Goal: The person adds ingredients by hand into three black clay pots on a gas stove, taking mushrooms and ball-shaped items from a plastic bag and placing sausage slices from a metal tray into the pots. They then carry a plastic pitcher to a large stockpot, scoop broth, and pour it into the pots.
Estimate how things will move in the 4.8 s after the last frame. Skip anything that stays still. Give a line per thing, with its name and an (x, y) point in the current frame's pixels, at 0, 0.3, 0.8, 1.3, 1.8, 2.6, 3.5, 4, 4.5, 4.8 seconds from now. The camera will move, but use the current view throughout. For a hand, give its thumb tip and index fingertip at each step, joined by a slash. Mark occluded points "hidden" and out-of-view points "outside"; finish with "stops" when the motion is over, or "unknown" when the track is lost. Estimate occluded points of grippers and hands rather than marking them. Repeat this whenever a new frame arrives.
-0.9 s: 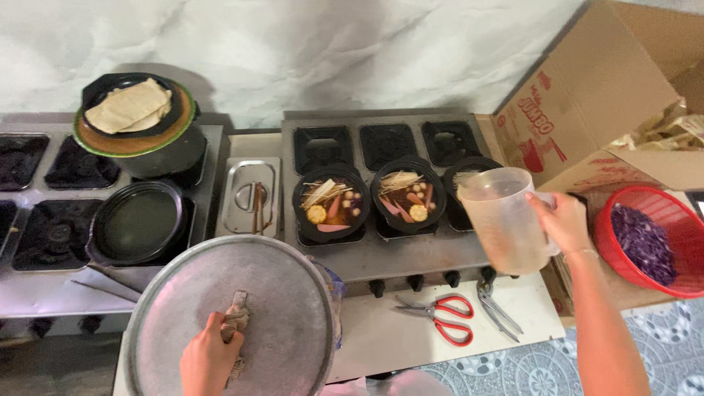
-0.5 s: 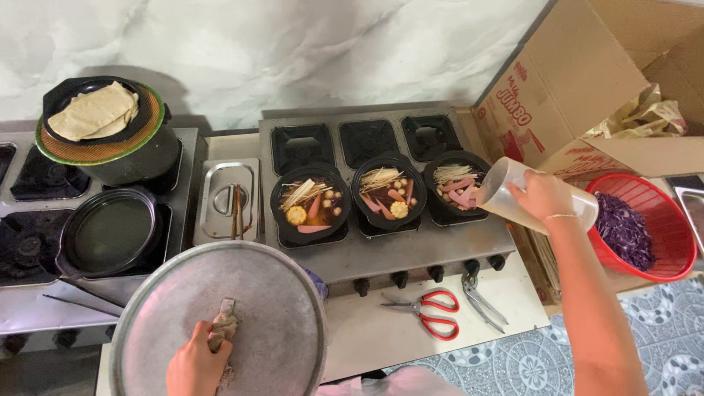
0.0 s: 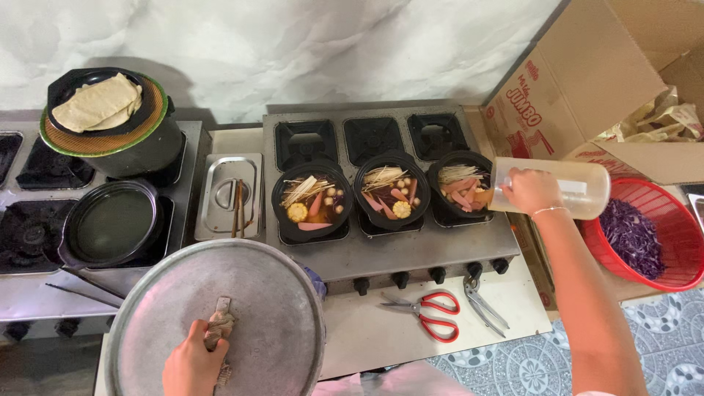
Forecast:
translucent plastic pitcher: (550, 187) (535, 170) (435, 207) outside outside outside hidden outside outside hidden
large round aluminum pot lid: (216, 332) (210, 338) outside outside outside hidden hidden outside hidden hidden
left hand: (223, 342)/(205, 329) (218, 347)/(199, 333) outside outside outside unknown
right hand: (499, 187)/(515, 181) (486, 189)/(497, 181) (453, 186)/(463, 189) outside outside unknown

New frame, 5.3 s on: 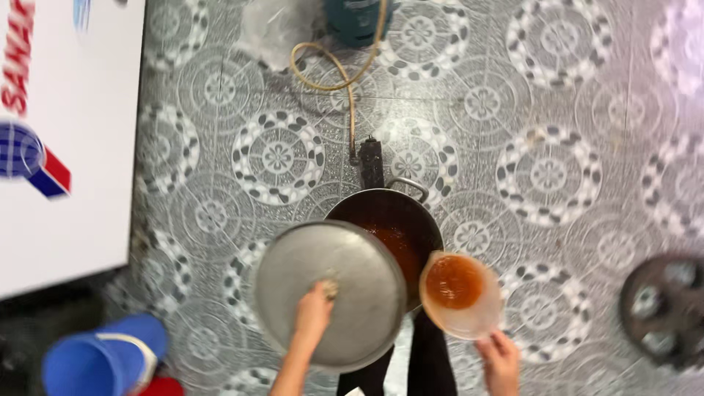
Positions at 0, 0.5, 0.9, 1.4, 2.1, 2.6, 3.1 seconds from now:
translucent plastic pitcher: (460, 295) (459, 377) outside outside outside outside outside
large round aluminum pot lid: (330, 295) (359, 262) (374, 270) hidden hidden hidden hidden
left hand: (334, 297)/(326, 282) (365, 254)/(362, 249) (387, 281)/(387, 259) outside outside outside outside
right hand: (478, 328)/(477, 312) outside outside outside outside outside outside

